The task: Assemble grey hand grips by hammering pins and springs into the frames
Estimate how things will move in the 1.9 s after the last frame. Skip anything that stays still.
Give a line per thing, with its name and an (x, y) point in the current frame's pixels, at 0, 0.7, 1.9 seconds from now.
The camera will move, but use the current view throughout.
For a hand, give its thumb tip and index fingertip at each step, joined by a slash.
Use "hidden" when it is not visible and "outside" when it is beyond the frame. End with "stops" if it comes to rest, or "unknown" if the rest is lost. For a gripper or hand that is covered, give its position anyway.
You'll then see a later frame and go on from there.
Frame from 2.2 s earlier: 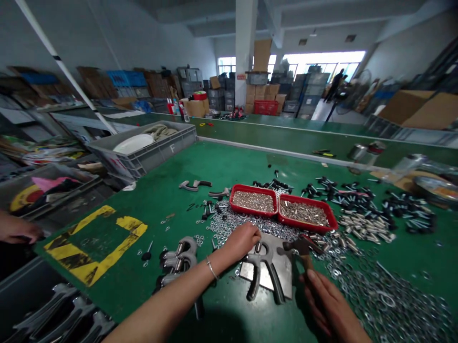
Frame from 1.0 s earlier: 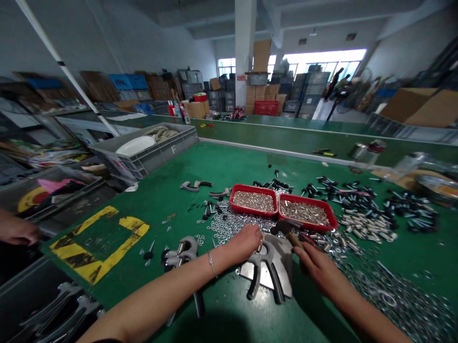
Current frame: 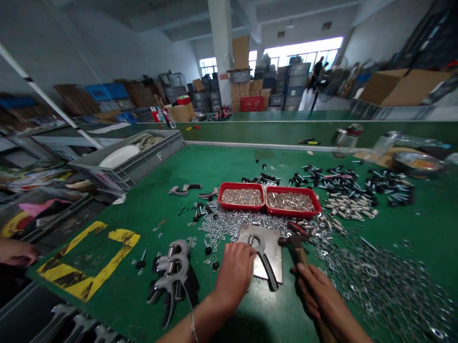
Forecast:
wooden-handled hammer: (303, 261) (302, 261) (270, 244)
left hand: (255, 254)/(255, 255) (257, 248)/(254, 249) (242, 247)/(241, 249)
right hand: (299, 264)/(296, 272) (296, 264)/(298, 274) (271, 251)/(275, 260)

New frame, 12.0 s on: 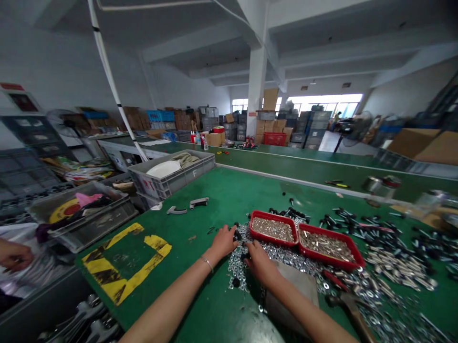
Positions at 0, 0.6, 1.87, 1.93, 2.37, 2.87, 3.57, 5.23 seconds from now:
left hand: (237, 243)/(237, 227) (238, 231)/(243, 230) (253, 282)/(254, 261) (257, 277)/(258, 259) (247, 286)/(246, 270) (253, 338)/(266, 323) outside/(276, 341) (256, 279)/(255, 285)
right hand: (251, 263)/(245, 247) (246, 249)/(240, 248) (385, 271)/(380, 263) (399, 283)/(389, 276) outside unknown

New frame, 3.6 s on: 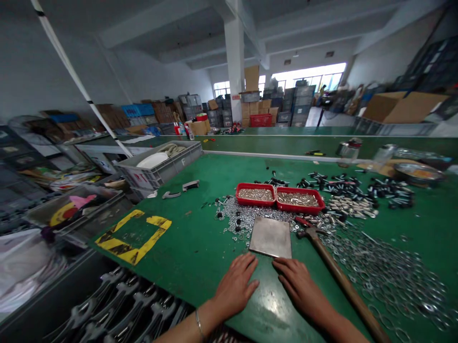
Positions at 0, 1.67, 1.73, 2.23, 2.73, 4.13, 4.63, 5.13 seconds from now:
left hand: (253, 282)/(256, 261) (241, 230)/(241, 234) (234, 227)/(235, 231) (209, 234)/(213, 232) (246, 209)/(246, 215) (246, 241)/(249, 239) (221, 251)/(215, 235) (247, 270)/(250, 254)
right hand: (283, 279)/(274, 265) (266, 301)/(257, 294) (266, 301)/(257, 294) unknown

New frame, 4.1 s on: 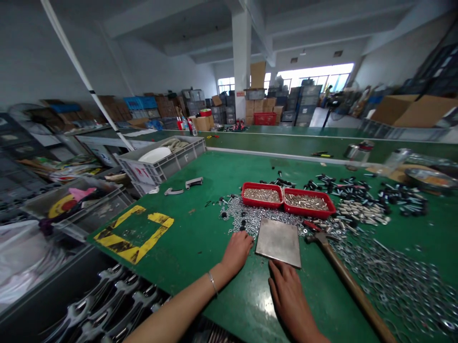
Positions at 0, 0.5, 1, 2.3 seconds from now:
left hand: (253, 243)/(255, 241) (226, 252)/(220, 235) (254, 274)/(257, 257) (269, 280)/(274, 264)
right hand: (272, 278)/(268, 262) (261, 271)/(252, 256) (265, 271)/(255, 259) (296, 287)/(289, 268)

